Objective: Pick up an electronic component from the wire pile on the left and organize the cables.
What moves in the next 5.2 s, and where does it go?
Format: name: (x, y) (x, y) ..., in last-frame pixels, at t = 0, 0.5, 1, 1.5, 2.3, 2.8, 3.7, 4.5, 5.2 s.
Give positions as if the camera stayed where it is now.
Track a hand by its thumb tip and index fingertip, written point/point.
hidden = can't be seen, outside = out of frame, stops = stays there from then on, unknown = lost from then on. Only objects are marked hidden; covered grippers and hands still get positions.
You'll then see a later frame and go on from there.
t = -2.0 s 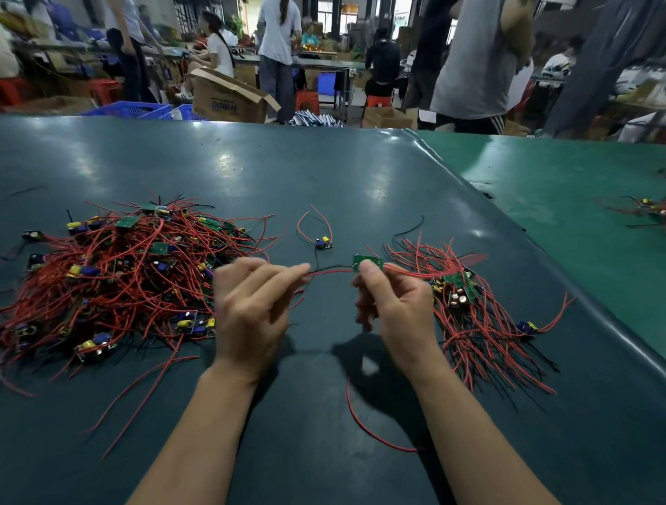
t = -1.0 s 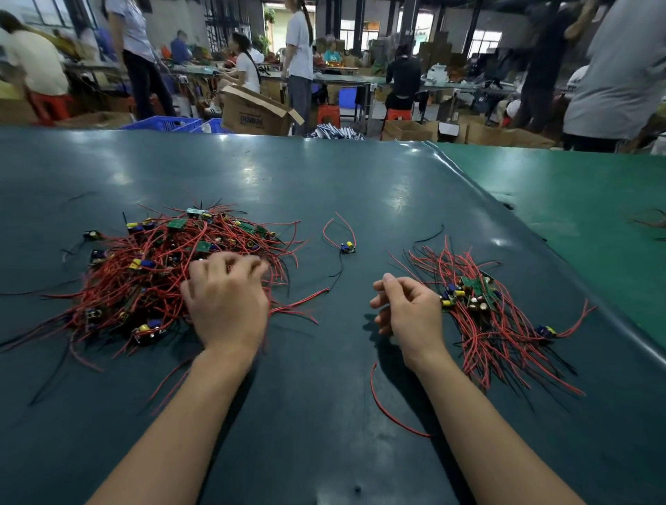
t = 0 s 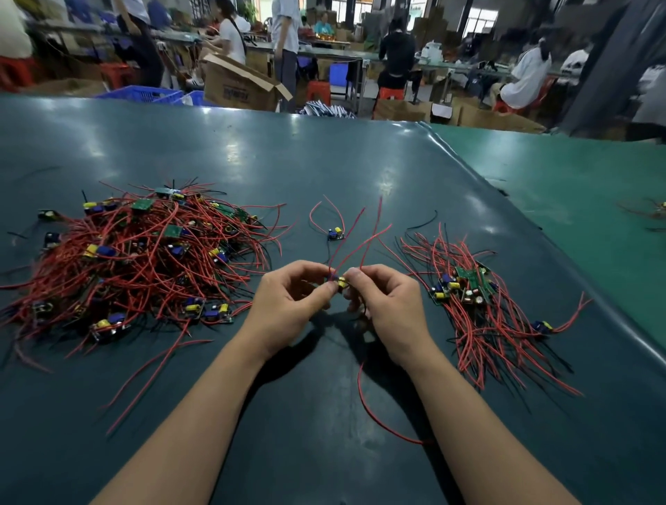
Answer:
small circuit board with blue and yellow parts and wires: (340, 283) (340, 276) (354, 264) (352, 264) (359, 264) (350, 277) (337, 291) (338, 284) (333, 297)
left hand: (334, 287)/(336, 275) (325, 270)/(331, 274) (334, 278)/(335, 268) (318, 268)/(326, 272) (312, 272)/(322, 268) (332, 280)/(335, 268) (318, 262)/(330, 272) (324, 278)/(326, 262) (334, 279)/(334, 279)
right hand: (349, 271)/(345, 280) (339, 282)/(336, 276) (360, 269)/(351, 269) (357, 268)/(353, 267) (362, 267)/(365, 254) (352, 289)/(354, 269) (339, 286)/(341, 289) (351, 277)/(347, 263) (336, 290)/(337, 284)

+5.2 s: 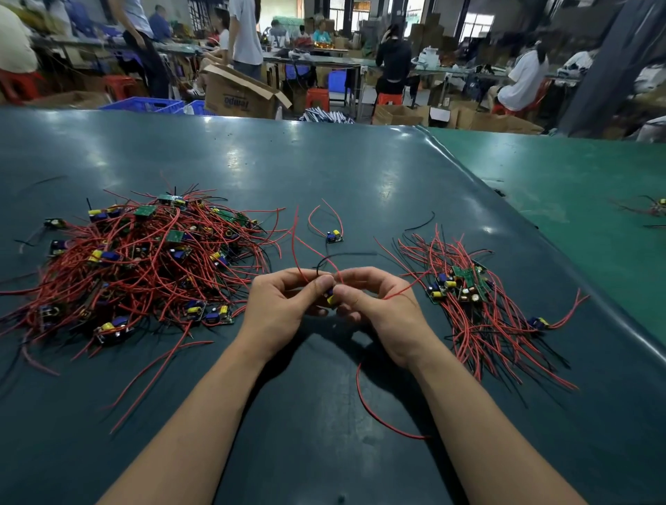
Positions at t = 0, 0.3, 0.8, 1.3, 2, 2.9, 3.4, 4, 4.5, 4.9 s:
small circuit board with blue and yellow parts and wires: (330, 298) (326, 279) (332, 281) (332, 284) (339, 287) (335, 284) (338, 288) (331, 282) (325, 273) (330, 279)
left hand: (331, 280)/(331, 280) (316, 268)/(314, 267) (335, 292)/(330, 278) (343, 298)/(331, 284) (349, 301)/(338, 288) (343, 297)/(330, 288) (346, 300)/(333, 290) (340, 294)/(327, 285) (333, 285)/(320, 277) (339, 289)/(326, 280)
right hand: (333, 290)/(334, 284) (364, 268)/(372, 267) (342, 281)/(331, 276) (357, 277)/(344, 278) (365, 273)/(352, 278) (383, 261)/(375, 275) (402, 254)/(400, 278) (428, 249)/(407, 262) (370, 251)/(352, 265) (401, 252)/(390, 256)

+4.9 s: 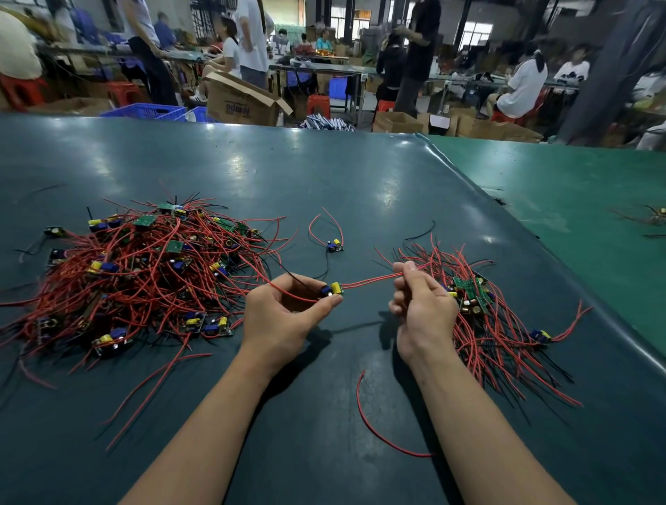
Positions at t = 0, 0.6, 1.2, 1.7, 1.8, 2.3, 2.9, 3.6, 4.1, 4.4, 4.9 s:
small circuit board with blue and yellow parts and wires: (331, 291) (301, 273) (323, 282) (328, 290) (329, 293) (330, 299) (339, 305) (323, 287) (402, 266) hidden hidden
left hand: (339, 300)/(327, 292) (299, 270)/(302, 255) (316, 276)/(314, 240) (337, 293)/(325, 277) (338, 295)/(326, 281) (340, 303)/(328, 288) (350, 308)/(338, 294) (318, 288)/(319, 269) (309, 275)/(307, 266) (285, 280)/(279, 273) (242, 277)/(221, 261)
right hand: (402, 263)/(391, 268) (313, 304)/(324, 257) (324, 293)/(326, 269) (357, 270)/(350, 280) (377, 264)/(372, 275) (387, 265)/(385, 267) (415, 272)/(418, 268) (337, 286)/(333, 291) (391, 261)/(384, 269) (428, 268)/(409, 278) (390, 268)/(371, 290)

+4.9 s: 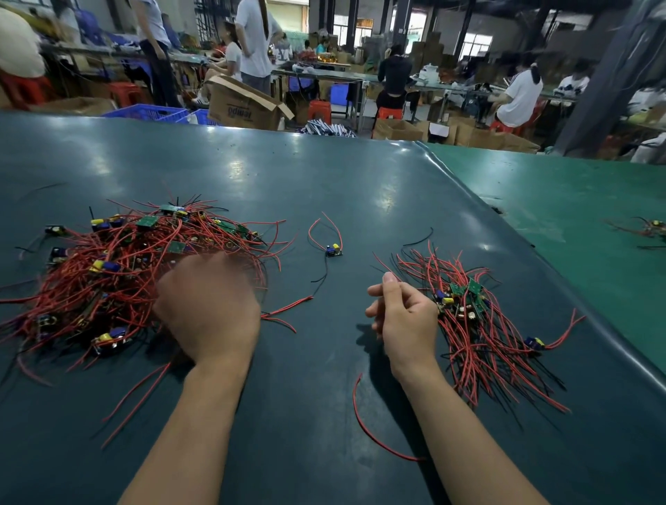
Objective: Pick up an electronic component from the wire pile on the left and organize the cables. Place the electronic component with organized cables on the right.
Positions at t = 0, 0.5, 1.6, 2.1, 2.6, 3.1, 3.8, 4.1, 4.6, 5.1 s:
small circuit board with blue and yellow parts and wires: hidden hidden (343, 279) (336, 303) (340, 291) (338, 293) (283, 271) (322, 289) (334, 299) (341, 309)
left hand: (241, 279)/(221, 263) (283, 295)/(269, 292) (346, 294)/(336, 312) (331, 287)/(338, 297) (316, 276)/(306, 281) (346, 300)/(338, 293) (292, 268)/(284, 257) (329, 289)/(327, 269) (349, 302)/(339, 282) (355, 313)/(347, 294)
right hand: (388, 273)/(369, 294) (386, 274)/(369, 296) (367, 274)/(357, 281) (347, 289)/(352, 281) (357, 282)/(362, 283) (374, 273)/(367, 276) (356, 278)/(355, 267) (325, 299)/(330, 267) (354, 280)/(351, 284) (415, 265)/(409, 277)

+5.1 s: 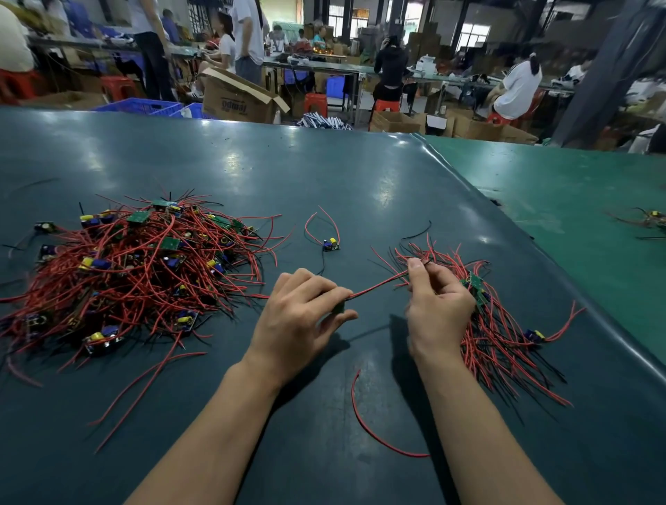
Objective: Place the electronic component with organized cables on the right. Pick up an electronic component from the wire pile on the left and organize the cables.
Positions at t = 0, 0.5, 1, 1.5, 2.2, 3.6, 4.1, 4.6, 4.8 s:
small circuit board with blue and yellow parts and wires: (338, 305) (316, 300) (315, 298) (328, 291) (443, 281) hidden hidden hidden hidden
small circuit board with blue and yellow parts and wires: hidden hidden hidden hidden hidden hidden hidden (305, 218) (340, 295)
left hand: (353, 308)/(344, 290) (335, 307)/(324, 289) (335, 306)/(324, 290) (340, 292)/(332, 260) (252, 260)/(250, 250) (188, 241)/(166, 232) (209, 220)/(188, 228) (295, 206)/(293, 207) (328, 291)/(328, 289)
right hand: (413, 259)/(408, 271) (403, 261)/(400, 270) (404, 268)/(404, 283) (337, 298)/(330, 300) (421, 266)/(416, 273) (372, 290)/(363, 298) (374, 288)/(365, 295) (364, 286)/(358, 294) (354, 293)/(348, 287)

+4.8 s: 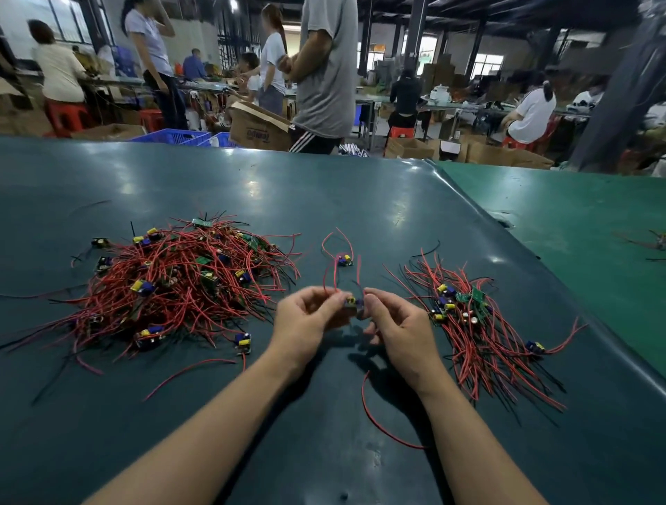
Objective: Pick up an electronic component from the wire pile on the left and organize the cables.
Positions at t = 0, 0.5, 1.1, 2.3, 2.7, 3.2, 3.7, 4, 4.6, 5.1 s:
left hand: (343, 298)/(343, 296) (346, 310)/(337, 300) (345, 312)/(340, 298) (349, 320)/(345, 303) (352, 324)/(351, 308) (347, 317)/(343, 300) stops
right hand: (366, 300)/(361, 295) (357, 307)/(352, 306) (376, 304)/(374, 301) (378, 294)/(357, 298) (378, 294)/(370, 298) (407, 288)/(397, 296) (415, 296)/(409, 280) (430, 289)/(422, 285) (370, 294)/(360, 306) (390, 289)/(387, 296)

